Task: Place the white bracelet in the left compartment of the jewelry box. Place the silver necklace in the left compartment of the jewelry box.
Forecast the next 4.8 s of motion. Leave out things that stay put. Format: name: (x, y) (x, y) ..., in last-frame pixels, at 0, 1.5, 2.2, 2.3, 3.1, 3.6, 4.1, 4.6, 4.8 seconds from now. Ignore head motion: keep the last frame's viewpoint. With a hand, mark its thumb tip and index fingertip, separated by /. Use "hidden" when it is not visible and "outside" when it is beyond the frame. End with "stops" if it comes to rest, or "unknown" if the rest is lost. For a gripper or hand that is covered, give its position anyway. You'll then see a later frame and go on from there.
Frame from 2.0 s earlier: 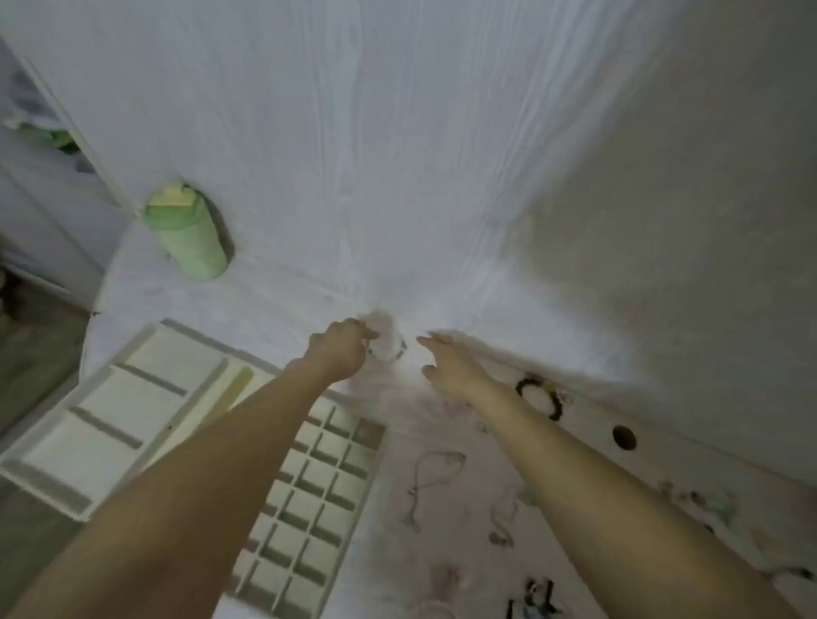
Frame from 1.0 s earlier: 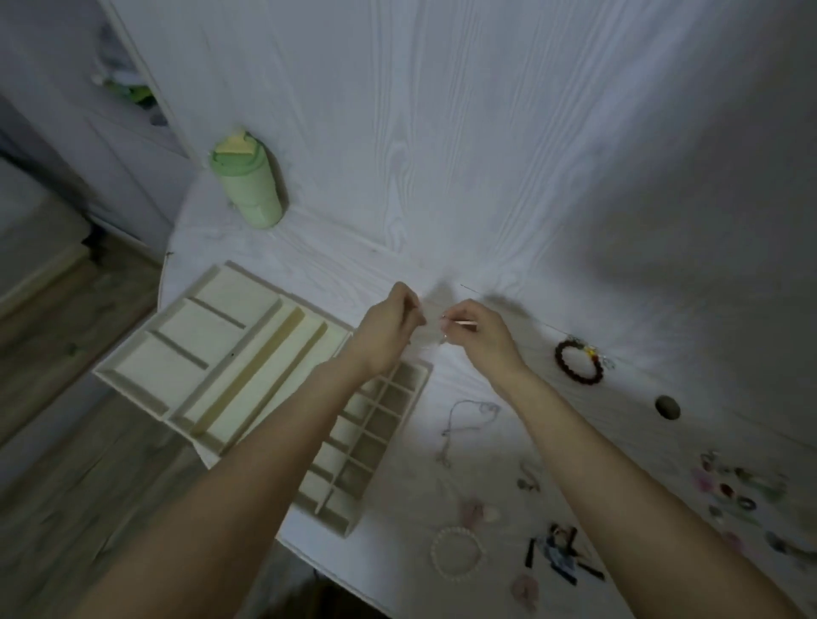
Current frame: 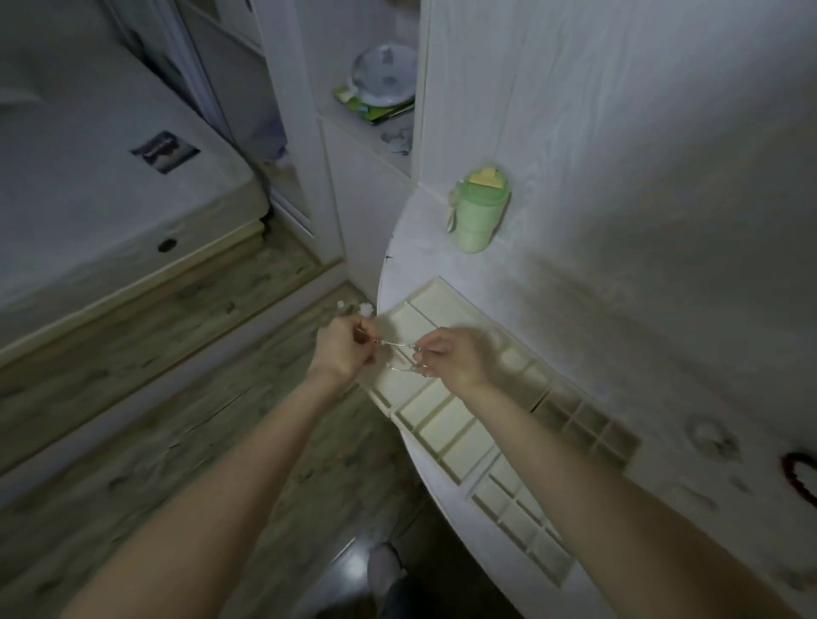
thin silver-white bangle: (400, 356) (370, 353) stops
silver chain with clear beads: (712, 438) (712, 438) (712, 438) (712, 438) (712, 438) (716, 436) (773, 417) (590, 350) (492, 331)
left hand: (363, 346)/(376, 342) (334, 381)/(374, 356) (342, 375)/(373, 355) (341, 372)/(372, 356) (650, 388)/(659, 380) (691, 422)/(680, 426) (785, 390)/(797, 401) (583, 338)/(585, 325) (474, 324)/(486, 316)
right hand: (426, 364)/(422, 356) (392, 372)/(383, 352) (400, 378)/(376, 343) (400, 376)/(375, 341) (715, 435)/(709, 414) (723, 439)/(747, 451) (762, 428)/(747, 421) (607, 367)/(599, 361) (511, 344)/(510, 336)

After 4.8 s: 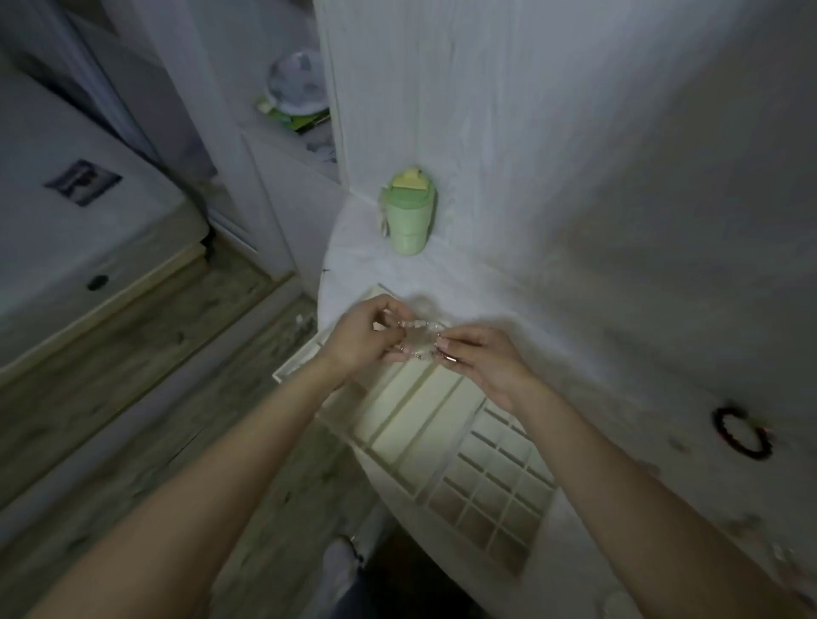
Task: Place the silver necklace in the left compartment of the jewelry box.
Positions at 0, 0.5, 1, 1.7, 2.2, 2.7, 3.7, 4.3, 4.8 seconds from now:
silver chain with clear beads: (419, 338) (331, 381) (336, 400) (335, 398) (334, 400) (338, 398) (337, 399) (338, 399) hidden
left hand: (400, 333)/(410, 324) (307, 385)/(313, 379) (286, 407)/(327, 401) (283, 412)/(330, 405) (280, 411)/(330, 407) (278, 413)/(331, 408) (279, 408)/(333, 408) (282, 406)/(333, 400) (427, 351)/(436, 345)
right hand: (439, 348)/(436, 341) (347, 378)/(344, 372) (347, 383)/(340, 384) (343, 385)/(341, 382) (347, 379)/(350, 376) (352, 382)/(351, 382) (339, 389)/(346, 381) (342, 382)/(341, 372) (483, 378)/(480, 369)

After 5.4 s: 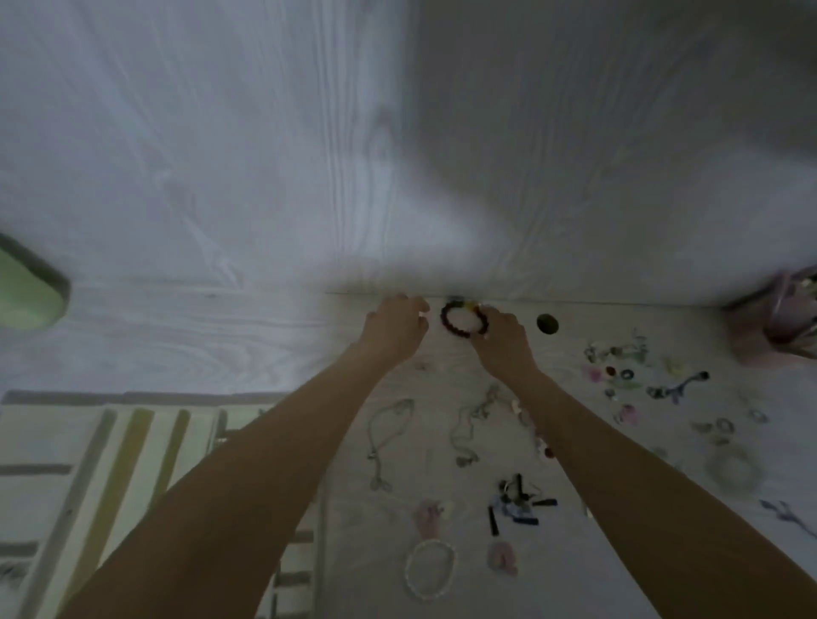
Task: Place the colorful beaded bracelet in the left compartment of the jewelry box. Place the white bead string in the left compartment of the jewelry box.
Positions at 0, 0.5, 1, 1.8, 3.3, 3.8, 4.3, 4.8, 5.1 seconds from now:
dark red bracelet with colorful beads: (463, 319) (464, 331) (359, 344) outside (14, 500) (1, 501) outside outside outside
left hand: (422, 314)/(424, 301) (456, 330)/(453, 336) (347, 335)/(346, 326) outside outside outside outside (194, 439)/(218, 426) (397, 512)/(389, 472)
right hand: (473, 330)/(483, 307) (476, 323)/(481, 318) (372, 326)/(383, 303) outside (24, 509)/(24, 506) outside outside (292, 455)/(289, 424) (426, 521)/(421, 488)

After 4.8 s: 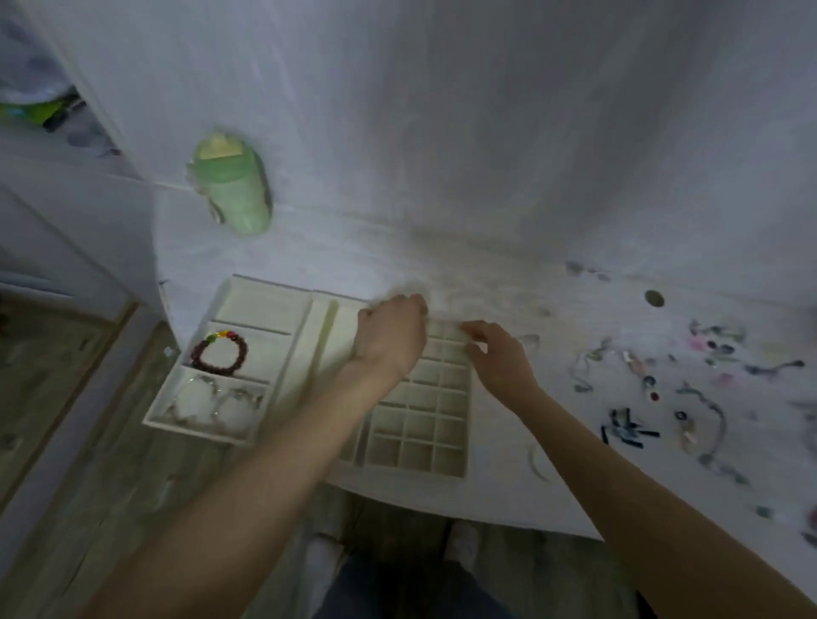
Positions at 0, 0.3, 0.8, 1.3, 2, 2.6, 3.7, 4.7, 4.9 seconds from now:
white pearl bracelet: (546, 461) (546, 461) (551, 437) (537, 351) (274, 346) (266, 360) stops
left hand: (413, 309)/(421, 309) (541, 403)/(531, 377) (549, 416)/(530, 410) (528, 340)/(534, 336) (248, 370)/(251, 343) (225, 400)/(264, 366) (222, 395)/(261, 364) (356, 322)/(362, 311) (495, 326)/(495, 316)
right hand: (470, 342)/(462, 323) (556, 421)/(556, 394) (562, 428)/(565, 424) (544, 355)/(547, 341) (287, 343)/(271, 331) (281, 350)/(268, 346) (279, 355)/(257, 357) (429, 340)/(419, 326) (559, 361)/(546, 342)

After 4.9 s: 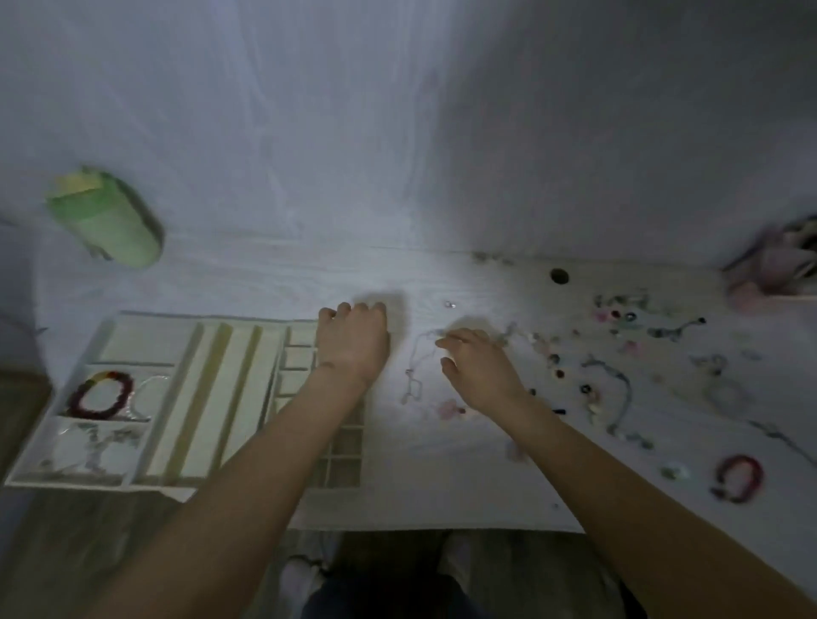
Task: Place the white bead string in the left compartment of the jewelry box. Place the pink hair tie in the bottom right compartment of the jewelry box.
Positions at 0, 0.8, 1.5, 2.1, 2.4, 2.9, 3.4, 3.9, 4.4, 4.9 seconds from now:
pink and cream ring-shaped accessory: (539, 345) (539, 345) (539, 345) (547, 336) (551, 331) (560, 322) (456, 347) (321, 392) (270, 443) (272, 467)
pink and cream ring-shaped accessory: (592, 403) (592, 403) (587, 411) (598, 390) (604, 379) (595, 358) (480, 347) (342, 382) (302, 427) (287, 460)
left hand: (366, 328)/(372, 317) (562, 379)/(573, 363) (567, 393)/(564, 358) (550, 350)/(551, 342) (569, 337)/(558, 337) (565, 303)/(570, 319) (463, 341)/(470, 335) (317, 389)/(327, 384) (267, 446)/(270, 434) (262, 468)/(269, 461)
right hand: (445, 353)/(436, 335) (610, 405)/(604, 373) (586, 395)/(585, 387) (594, 378)/(608, 375) (597, 357)/(609, 364) (579, 326)/(564, 325) (477, 338)/(471, 339) (337, 387)/(334, 382) (292, 440)/(291, 438) (280, 467)/(297, 461)

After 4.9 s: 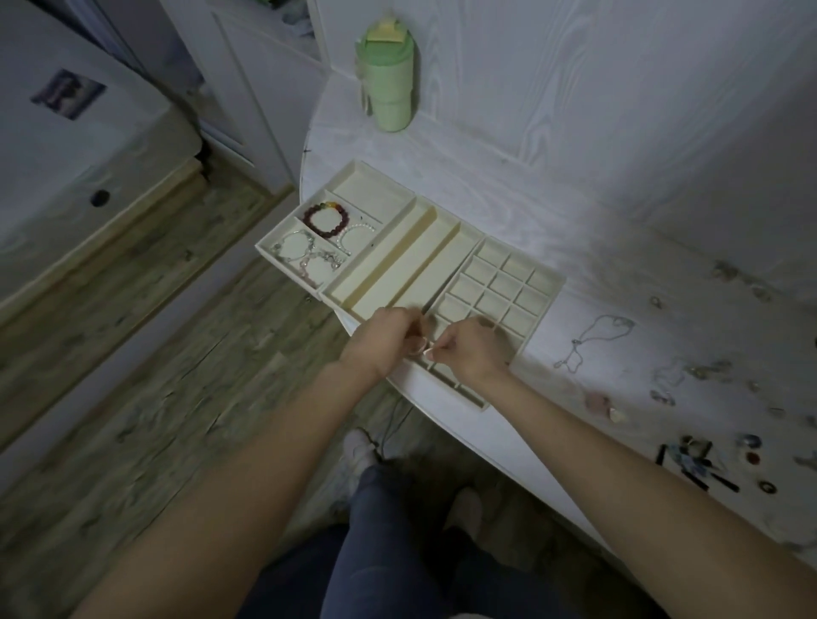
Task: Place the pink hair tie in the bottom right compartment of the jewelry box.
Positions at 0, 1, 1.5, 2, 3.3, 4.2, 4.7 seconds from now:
left hand: (414, 341)/(422, 339) (413, 341)/(423, 336) (385, 346)/(426, 334) stops
right hand: (426, 350)/(438, 355) (421, 346)/(434, 363) (419, 345)/(429, 362) (416, 344)/(424, 357) (424, 341)/(431, 342) (419, 351)/(425, 366) (429, 342)/(423, 350)

